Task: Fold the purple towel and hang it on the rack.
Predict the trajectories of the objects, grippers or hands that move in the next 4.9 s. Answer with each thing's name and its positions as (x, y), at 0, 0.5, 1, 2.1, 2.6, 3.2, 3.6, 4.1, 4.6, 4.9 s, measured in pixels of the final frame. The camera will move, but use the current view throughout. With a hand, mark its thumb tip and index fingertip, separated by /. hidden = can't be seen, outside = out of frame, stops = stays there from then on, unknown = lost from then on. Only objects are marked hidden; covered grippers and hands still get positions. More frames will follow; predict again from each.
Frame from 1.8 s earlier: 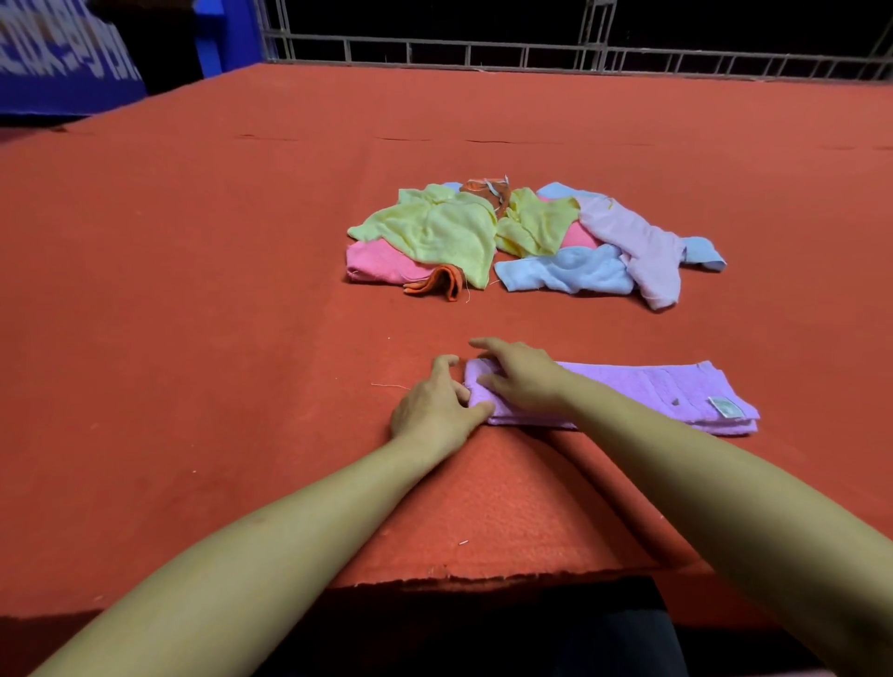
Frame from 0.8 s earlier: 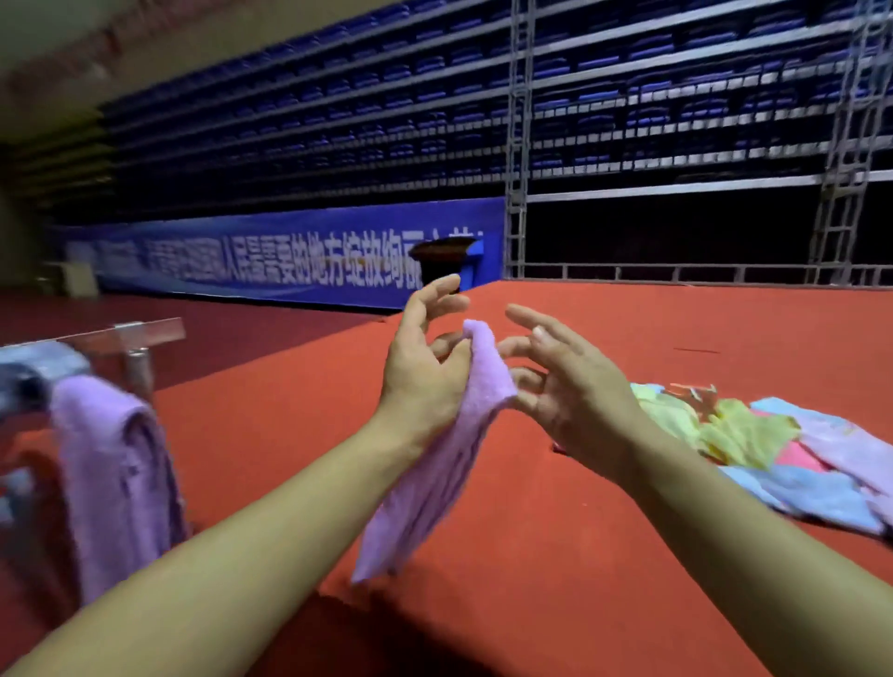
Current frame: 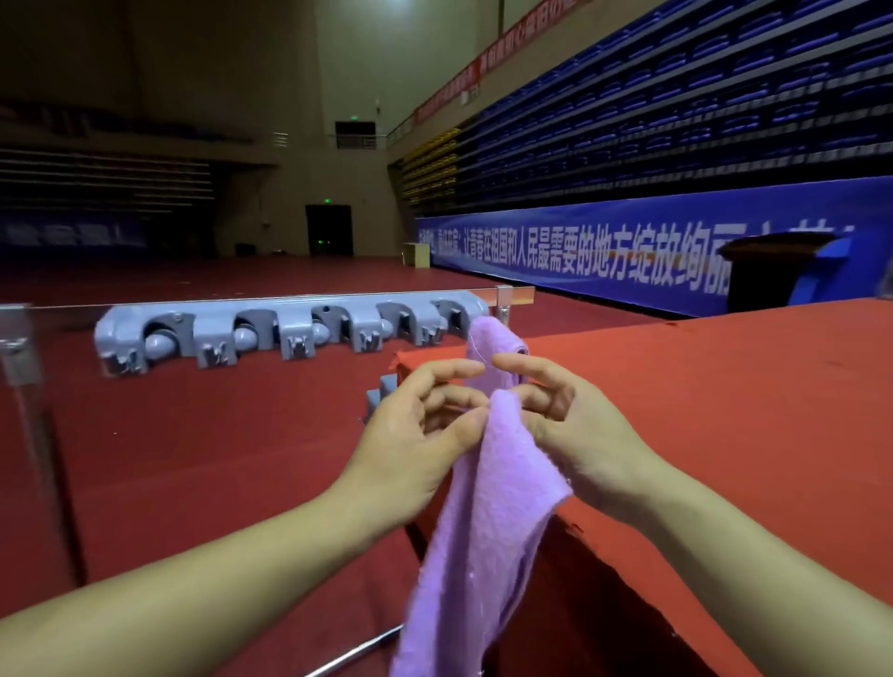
purple towel: (486, 537) (455, 525) (420, 459) (503, 335) (464, 358) (465, 366) (463, 384) (463, 382) (459, 421) (491, 409)
left hand: (494, 417)/(484, 371) (445, 436)/(448, 403) (440, 389)/(440, 349) (496, 285)/(479, 241) (487, 293)/(471, 272) (426, 312)/(420, 291) (432, 372)/(431, 357) (430, 344)/(414, 319) (430, 372)/(420, 342) (453, 342)/(461, 315)
right hand: (503, 416)/(489, 363) (440, 426)/(430, 372) (463, 381)/(443, 341) (511, 281)/(500, 254) (504, 295)/(499, 277) (496, 307)/(485, 290) (516, 263)/(488, 286) (510, 270)/(487, 282) (492, 330)/(489, 290) (530, 274)/(504, 284)

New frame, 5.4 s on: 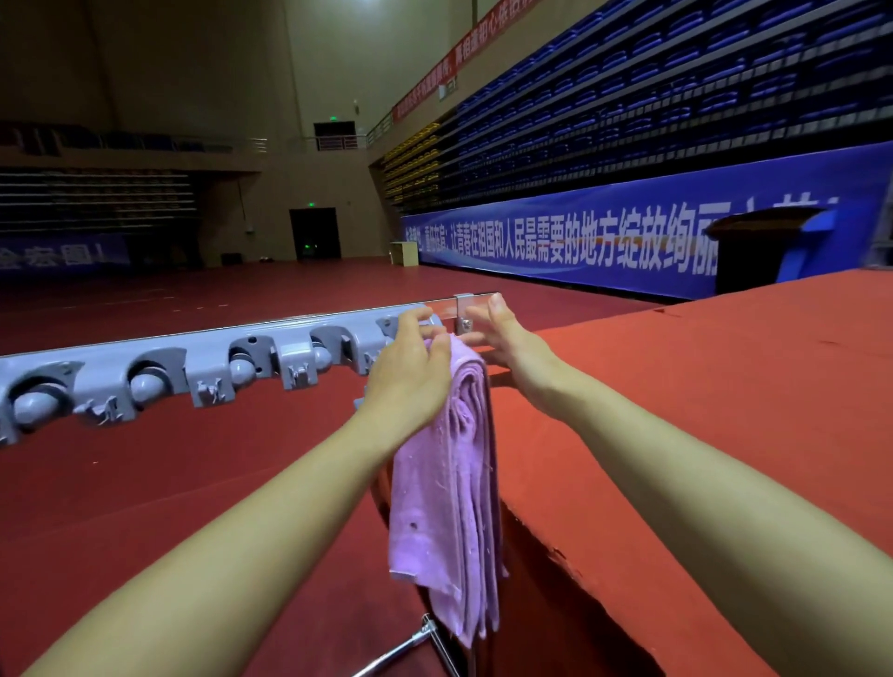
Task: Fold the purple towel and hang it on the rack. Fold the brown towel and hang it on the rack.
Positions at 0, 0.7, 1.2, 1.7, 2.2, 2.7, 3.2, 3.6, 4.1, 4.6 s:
left hand: (438, 333)/(433, 311) outside outside outside outside outside outside unknown
right hand: (489, 292)/(457, 311) outside outside outside outside outside outside unknown

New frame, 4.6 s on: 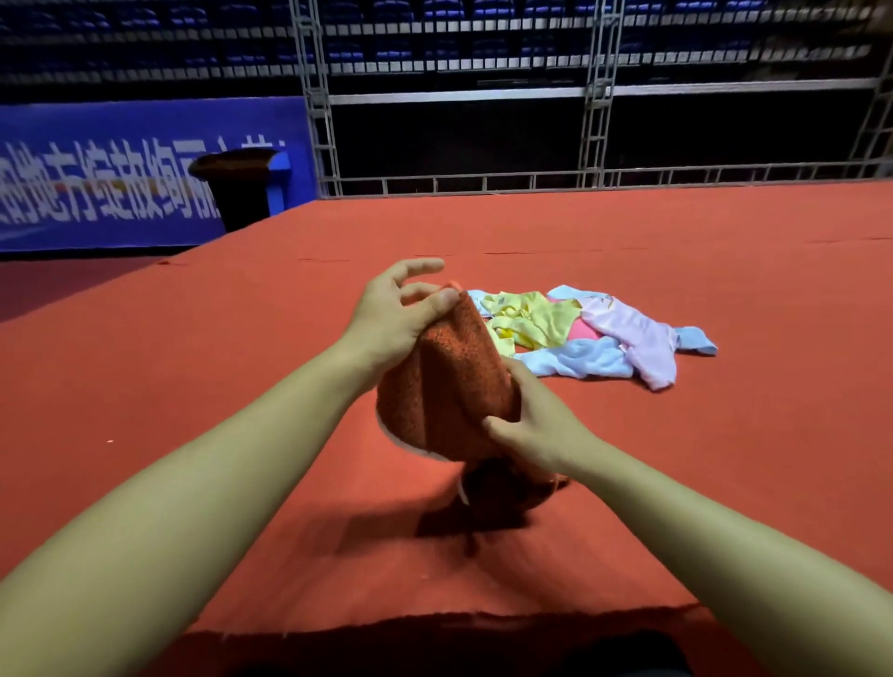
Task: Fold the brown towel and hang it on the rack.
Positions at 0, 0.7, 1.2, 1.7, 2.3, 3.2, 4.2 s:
brown towel with white edges: (453, 398) (574, 254) (473, 484) (397, 449) (389, 451) (383, 491) (553, 479)
left hand: (455, 295)/(446, 268) (342, 173)/(323, 148) (309, 424)/(298, 402) (310, 425)/(298, 405) (304, 472)/(275, 433) (267, 507)/(251, 455) (552, 460)/(559, 417)
right hand: (486, 423)/(482, 361) (662, 154)/(651, 92) (481, 420)/(463, 380) (438, 431)/(429, 395) (356, 522)/(345, 473) (367, 550)/(357, 493) (669, 449)/(677, 409)

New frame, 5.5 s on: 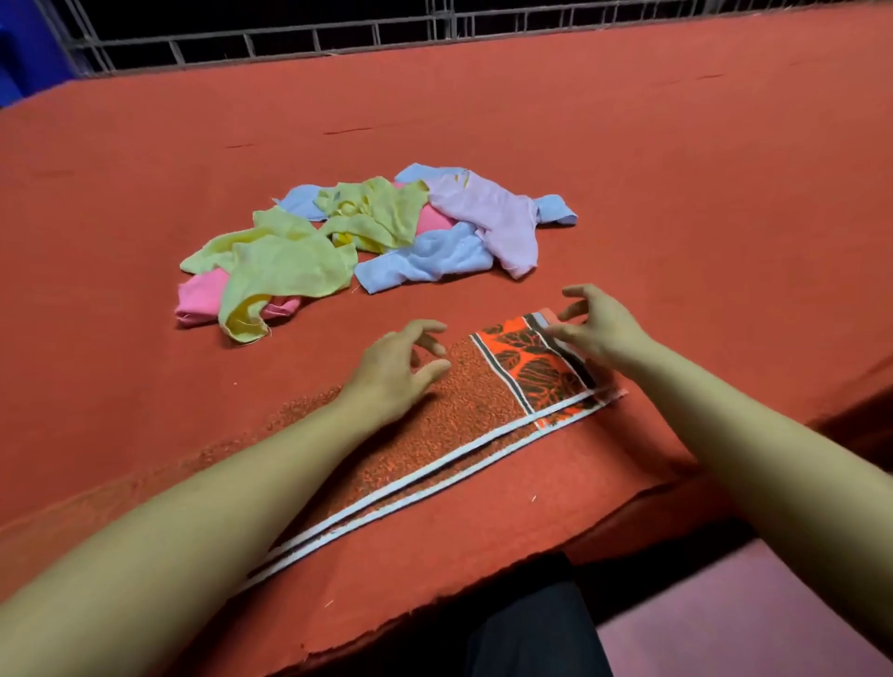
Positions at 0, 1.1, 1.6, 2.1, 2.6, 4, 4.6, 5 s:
brown towel with white edges: (356, 454) (339, 435) (355, 415) (441, 446) (467, 440) (378, 472) (345, 465) (326, 472)
left hand: (446, 367)/(448, 331) (556, 420)/(563, 390) (559, 335)/(552, 309) (596, 342)/(585, 316) (624, 317)/(625, 285) (284, 581)/(283, 543) (23, 513)/(23, 488) (62, 517)/(42, 488)
right hand: (546, 332)/(562, 293) (600, 384)/(607, 353) (618, 398)/(621, 353) (633, 415)/(645, 367) (679, 396)/(694, 347) (440, 516)/(421, 500) (81, 506)/(54, 486) (160, 462)/(146, 430)

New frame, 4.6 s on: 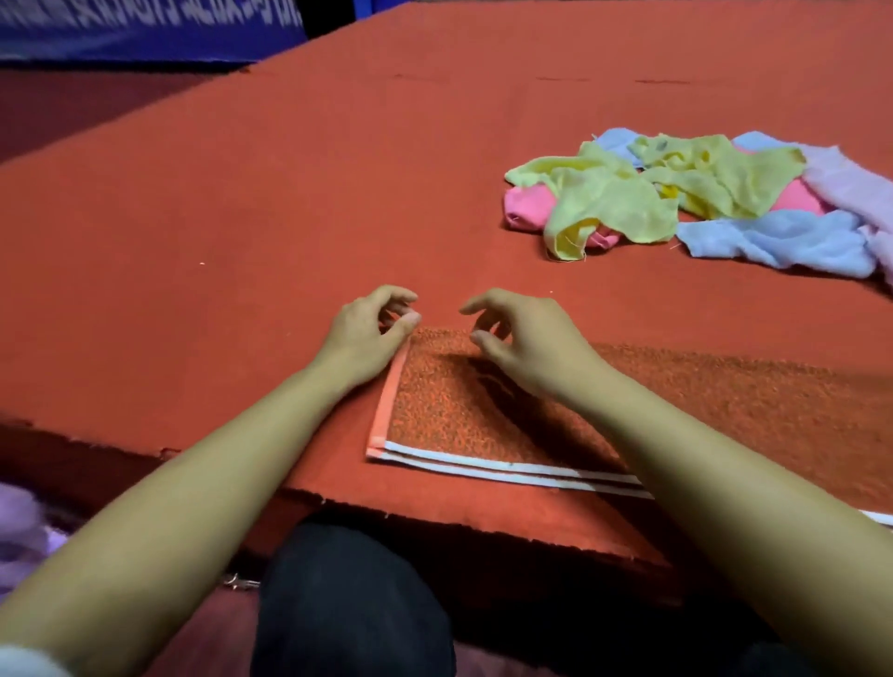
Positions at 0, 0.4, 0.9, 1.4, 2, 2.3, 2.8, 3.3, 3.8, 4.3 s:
brown towel with white edges: (670, 412) (653, 409) (671, 414) (684, 457) (773, 473) (722, 457) (598, 434) (635, 444) (649, 452) (682, 441)
left hand: (413, 323)/(416, 305) (423, 338)/(419, 311) (417, 338)/(413, 303) (388, 422)/(397, 382) (462, 421)/(471, 389) (722, 426)/(736, 395) (796, 429)/(798, 397) (811, 455)/(844, 434) (799, 499)/(834, 476) outside
right hand: (473, 336)/(461, 313) (502, 331)/(499, 300) (515, 347)/(505, 310) (521, 435)/(498, 379) (618, 455)/(605, 409) (872, 425)/(856, 387) outside outside outside outside

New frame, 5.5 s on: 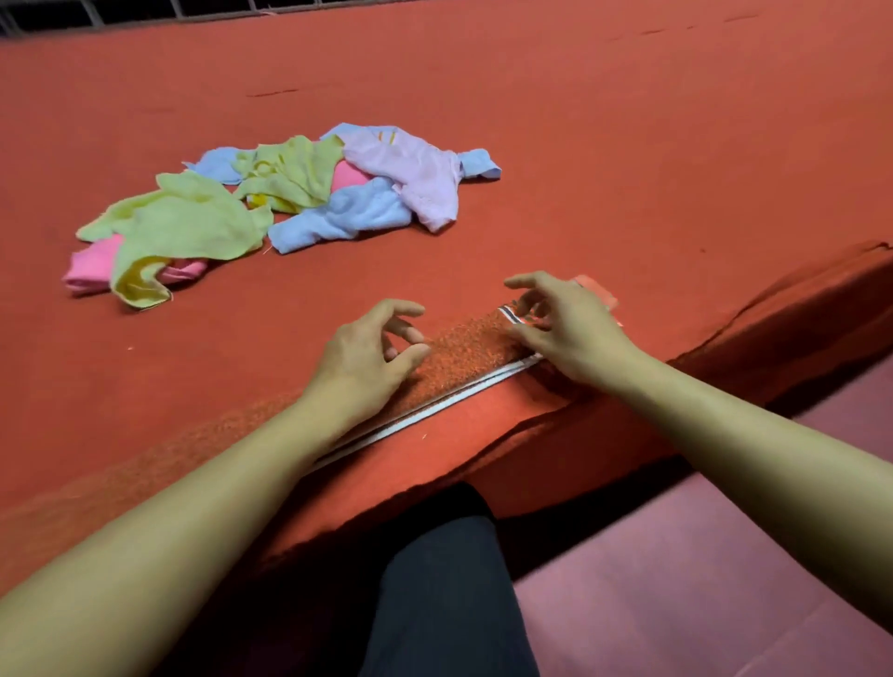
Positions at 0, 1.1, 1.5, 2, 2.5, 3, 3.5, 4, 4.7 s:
brown towel with white edges: (279, 426) (305, 432) (282, 440) (273, 444) (251, 450) (274, 443) (233, 463) (278, 442) (273, 433)
left hand: (425, 354)/(425, 316) (112, 525)/(123, 480) outside/(18, 510) outside outside outside outside (75, 517)/(89, 430) (434, 358)/(441, 311)
right hand: (510, 329)/(506, 286) (370, 426)/(336, 401) (308, 443)/(294, 408) (2, 535)/outside (33, 523)/(17, 474) (15, 524)/(1, 476) outside (119, 493)/(130, 423) (473, 334)/(486, 298)

